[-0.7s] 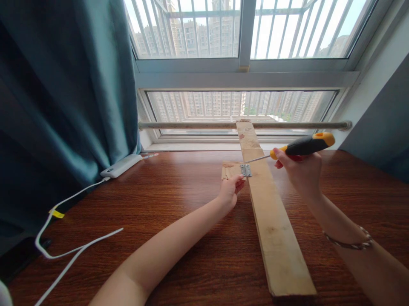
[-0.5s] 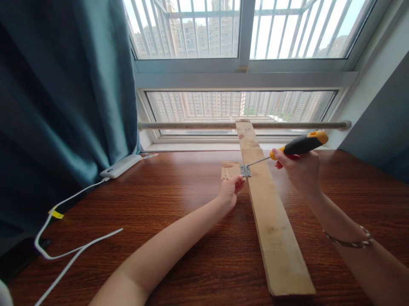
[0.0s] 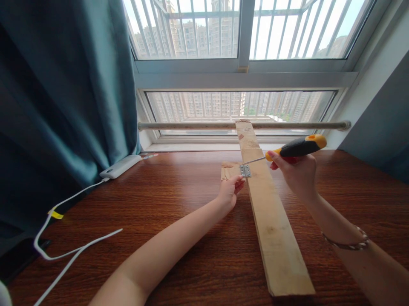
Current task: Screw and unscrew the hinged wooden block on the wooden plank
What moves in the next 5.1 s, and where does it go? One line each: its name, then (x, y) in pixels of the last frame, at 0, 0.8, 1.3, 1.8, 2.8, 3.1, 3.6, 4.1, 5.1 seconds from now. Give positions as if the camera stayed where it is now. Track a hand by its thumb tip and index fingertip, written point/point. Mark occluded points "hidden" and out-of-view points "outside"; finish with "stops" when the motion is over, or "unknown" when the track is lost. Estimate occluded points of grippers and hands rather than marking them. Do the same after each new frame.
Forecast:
yellow and black screwdriver: (291, 150) (292, 151) (292, 148) (293, 148) (291, 149) (292, 150) (287, 152) (318, 177) (331, 213)
right hand: (270, 153)/(273, 159) (271, 152)/(273, 158) (273, 151)/(278, 159) (271, 151)/(277, 157) (270, 151)/(276, 155) (270, 152)/(274, 157) (266, 156)/(270, 158) (301, 172)/(297, 161) (325, 209)/(308, 200)

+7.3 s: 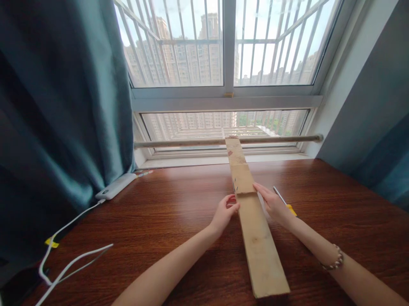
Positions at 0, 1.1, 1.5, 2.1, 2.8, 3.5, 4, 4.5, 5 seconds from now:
yellow and black screwdriver: (291, 209) (299, 211) (326, 211) (312, 211) stops
wooden plank with hinged block: (249, 207) (251, 209) (252, 208) (252, 208) (252, 210) (323, 199) (334, 191) (333, 192) (334, 195)
left hand: (240, 203)/(238, 195) (243, 208)/(241, 200) (242, 208)/(241, 200) (242, 208)/(242, 200) (244, 213)/(246, 201) (318, 205)/(313, 193) (331, 194)/(326, 187) (327, 195)/(324, 189) (275, 231)/(275, 212)
right hand: (262, 197)/(252, 184) (297, 205)/(295, 206) (322, 204)/(319, 204) (308, 204)/(306, 205) (265, 242)/(259, 226) (354, 235)/(334, 215) (362, 219)/(349, 205) (356, 219)/(345, 207) (347, 218)/(345, 202)

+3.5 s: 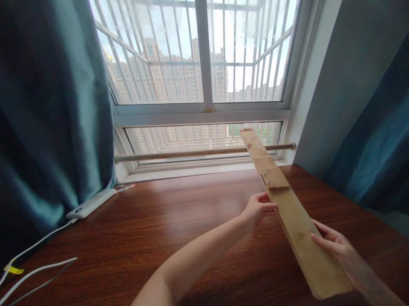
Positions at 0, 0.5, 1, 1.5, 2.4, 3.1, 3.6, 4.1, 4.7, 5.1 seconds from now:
wooden plank with hinged block: (286, 201) (302, 194) (302, 196) stops
left hand: (280, 208)/(279, 197) (300, 197)/(296, 191) (297, 199)/(295, 193) (245, 236)/(247, 217) (194, 257)/(203, 241) (194, 260)/(205, 248) (194, 259)/(204, 248) (194, 259)/(202, 240) (214, 284)/(219, 249) (213, 281)/(222, 265)
right hand: (311, 233)/(300, 217) (324, 219)/(317, 206) (321, 220)/(315, 209) (310, 219)/(308, 204) (282, 225)/(276, 215) (251, 274)/(235, 260) unknown

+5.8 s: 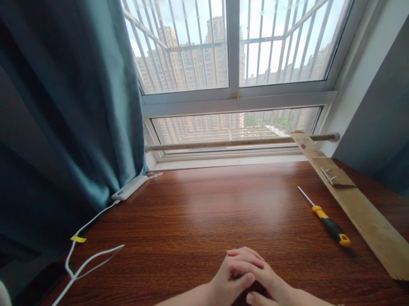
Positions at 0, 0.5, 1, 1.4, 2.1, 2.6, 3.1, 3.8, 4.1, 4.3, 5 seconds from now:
left hand: (256, 282)/(266, 269) (256, 283)/(266, 268) (256, 280)/(265, 269) (256, 277)/(264, 267) (256, 275)/(263, 267) (256, 276)/(264, 267) (256, 275)/(264, 266) (256, 274)/(264, 266) (255, 273)/(263, 265) (255, 272)/(262, 264) (254, 269)/(262, 263)
right hand: outside/(232, 268) (246, 294)/(231, 269) (246, 291)/(231, 268) (246, 290)/(229, 265) (246, 288)/(230, 266) (246, 287)/(230, 265) (246, 288)/(231, 266) (245, 286)/(230, 264) stops

